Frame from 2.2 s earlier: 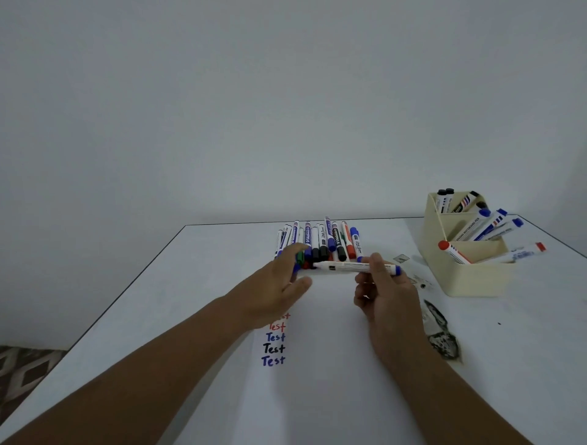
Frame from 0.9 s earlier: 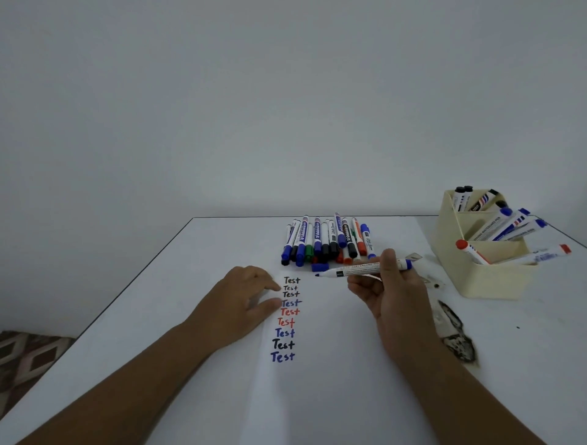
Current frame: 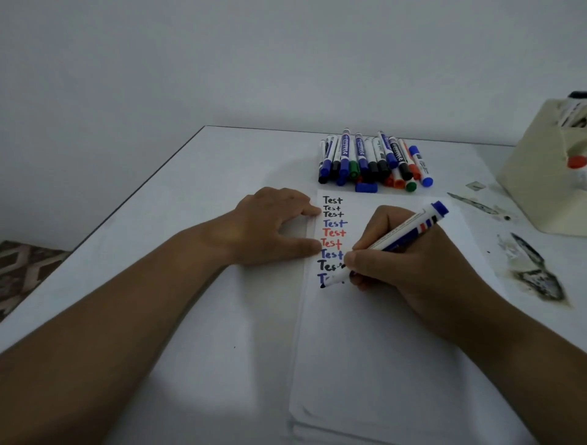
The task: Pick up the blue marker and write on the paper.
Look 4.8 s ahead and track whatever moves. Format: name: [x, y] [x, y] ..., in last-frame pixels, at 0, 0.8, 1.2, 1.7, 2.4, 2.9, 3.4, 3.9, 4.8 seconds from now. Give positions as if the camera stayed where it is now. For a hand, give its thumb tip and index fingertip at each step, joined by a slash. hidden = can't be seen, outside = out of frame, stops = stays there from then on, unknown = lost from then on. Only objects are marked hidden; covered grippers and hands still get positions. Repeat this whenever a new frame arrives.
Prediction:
blue marker: [393, 240] [389, 244] [395, 241] [392, 244] [399, 239] [406, 235] [426, 213] [483, 206] [477, 206]
left hand: [320, 245]/[318, 210] [316, 271]/[317, 208] [315, 270]/[318, 207] [314, 269]/[319, 207] [313, 269]/[318, 207] [313, 268]/[318, 207] [313, 269]/[318, 207] [334, 225]/[323, 200] [369, 184]/[371, 177]
right hand: [340, 255]/[355, 253] [338, 259]/[354, 256] [344, 255]/[361, 253] [340, 258]/[360, 256] [347, 257]/[366, 253] [357, 249]/[377, 249] [385, 214]/[398, 216] [446, 190]/[459, 186] [447, 186]/[458, 184]

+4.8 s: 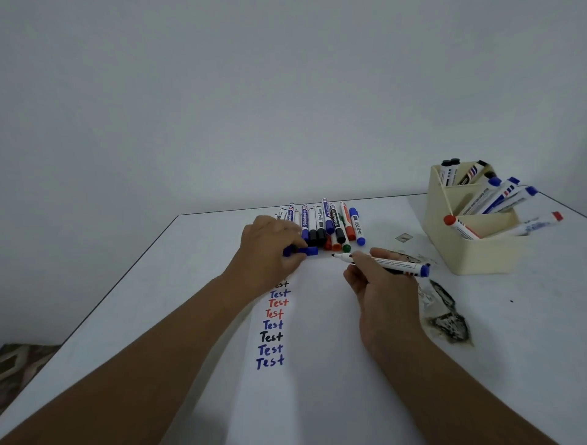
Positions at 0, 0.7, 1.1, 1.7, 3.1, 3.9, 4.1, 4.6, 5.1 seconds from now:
blue marker: [383, 264] [345, 263] [333, 265] [335, 264] [325, 270] [329, 258] [333, 252] [471, 121] [459, 183]
blue marker cap: [307, 250] [265, 256] [263, 256] [263, 260] [272, 275] [289, 271] [297, 278] [444, 167] hidden
left hand: [303, 254]/[304, 247] [262, 263]/[259, 247] [261, 262]/[263, 250] [262, 263]/[264, 256] [282, 279]/[282, 266] [293, 281]/[284, 255] [292, 283]/[281, 258] [296, 285]/[280, 255] [297, 286]/[280, 252]
right hand: [356, 252]/[366, 247] [324, 264]/[331, 253] [326, 267]/[322, 258] [326, 265]/[327, 255] [315, 269]/[313, 264] [322, 261]/[337, 238] [331, 248]/[372, 209] [481, 109]/[492, 58] [480, 174]/[461, 166]

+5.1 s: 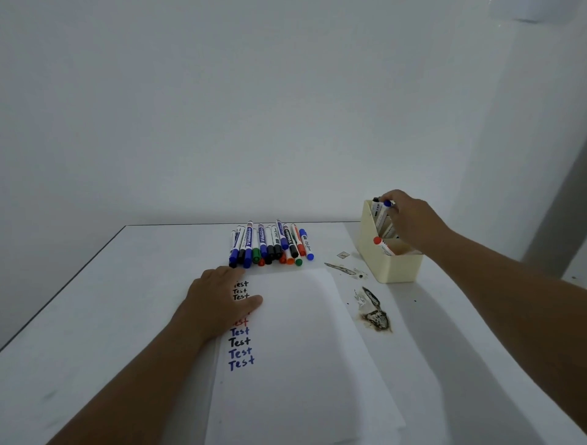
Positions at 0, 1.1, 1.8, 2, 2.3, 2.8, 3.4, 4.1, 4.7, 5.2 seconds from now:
blue marker: [237, 246] [238, 243] [240, 237] [277, 257] [285, 270] [283, 275] [307, 262] [307, 261] [274, 279] [254, 311]
blue marker cap: [234, 257] [235, 255] [222, 251] [249, 272] [249, 281] [237, 277] [225, 272] [234, 269] stops
left hand: [259, 293]/[242, 263] [241, 258]/[239, 244] [218, 257]/[220, 251] [240, 282]/[243, 274] [252, 285]/[257, 272] [266, 286]/[256, 292] [227, 274]/[223, 257] [235, 275]/[232, 259] [234, 309]/[232, 281] [232, 320]/[232, 290]
right hand: [396, 210]/[385, 203] [287, 275]/[285, 263] [283, 270]/[284, 259] [289, 255]/[288, 253] [294, 257]/[292, 262] [284, 266]/[282, 270] [314, 248]/[303, 258] [313, 247]/[303, 258] [266, 272]/[272, 269] [227, 340]/[235, 324]

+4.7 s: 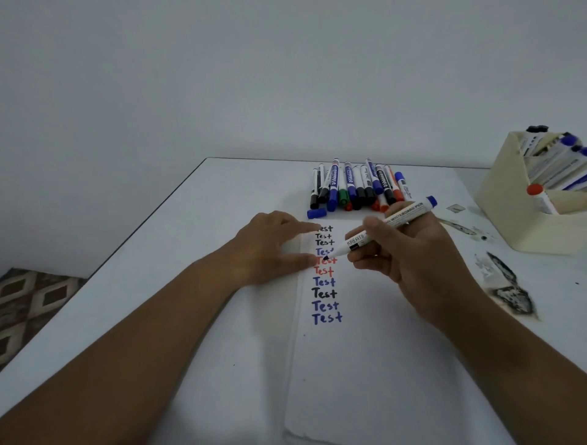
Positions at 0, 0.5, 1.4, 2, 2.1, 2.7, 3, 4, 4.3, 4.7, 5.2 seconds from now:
blue marker: [382, 228] [363, 263] [368, 287] [371, 287] [371, 288] [381, 283] [377, 286] [382, 279] [394, 269] [401, 262] [396, 258]
left hand: [319, 257]/[317, 226] [317, 269]/[315, 236] [314, 294]/[316, 234] [314, 294]/[316, 234] [314, 294]/[316, 234] [314, 293]/[315, 233] [313, 294]/[315, 234] [313, 293]/[315, 234] [313, 290]/[316, 235] [302, 234]/[296, 214] [318, 211]/[310, 213]
right hand: [372, 217]/[375, 216] [317, 295]/[328, 277] [319, 311]/[327, 310] [321, 313]/[333, 315] [322, 314]/[334, 317] [332, 308]/[345, 313] [331, 311]/[344, 315] [335, 304]/[347, 307] [346, 286]/[356, 289] [373, 263]/[368, 256] [381, 253]/[380, 246]

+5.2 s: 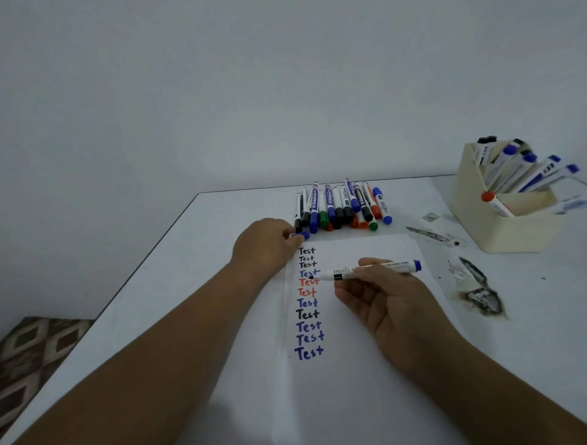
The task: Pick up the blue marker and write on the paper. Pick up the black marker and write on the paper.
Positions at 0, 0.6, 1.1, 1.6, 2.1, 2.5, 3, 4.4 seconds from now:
blue marker: [368, 272] [368, 267] [366, 267] [371, 268] [367, 265] [377, 254] [488, 106] [509, 170]
blue marker cap: [301, 236] [290, 239] [303, 254] [318, 257] [319, 257] [336, 275] [458, 150] hidden
left hand: [300, 232]/[294, 235] [284, 245]/[288, 237] [298, 256]/[303, 246] [313, 253]/[319, 250] [325, 292]/[313, 239] [318, 273]/[311, 248] stops
right hand: [354, 269]/[353, 262] [356, 265]/[358, 257] [353, 267]/[355, 261] [355, 266]/[360, 264] [361, 267]/[362, 256] [375, 249]/[411, 215] [501, 84]/[510, 43] [338, 238]/[335, 225]

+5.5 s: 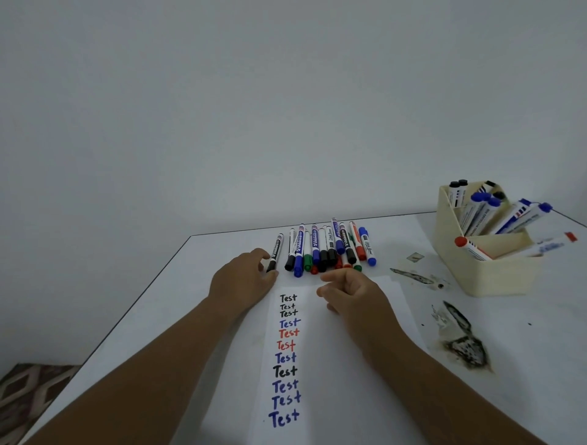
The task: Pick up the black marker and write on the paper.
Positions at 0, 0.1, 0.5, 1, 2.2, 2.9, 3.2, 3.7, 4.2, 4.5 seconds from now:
black marker: [276, 252] [273, 253] [268, 251] [322, 280] [331, 280] [340, 277] [341, 276] [342, 274] [342, 259] [320, 269]
black marker cap: [271, 266] [269, 266] [251, 261] [276, 298] [239, 312] [226, 325] [202, 328] stops
left hand: [277, 268]/[269, 257] [275, 267]/[271, 254] [249, 261]/[256, 254] [283, 295]/[299, 280] [306, 335]/[283, 262] [293, 327]/[272, 276] [291, 326]/[274, 276] [289, 348]/[281, 294] [292, 336]/[280, 290] [291, 338]/[280, 292]
right hand: [322, 285]/[321, 277] [322, 285]/[321, 277] [324, 285]/[323, 276] [328, 272]/[322, 266] [338, 267]/[330, 273] [342, 262]/[335, 266] [344, 263]/[335, 265] [344, 262]/[337, 263] [343, 247]/[337, 254] [317, 255]/[314, 262]

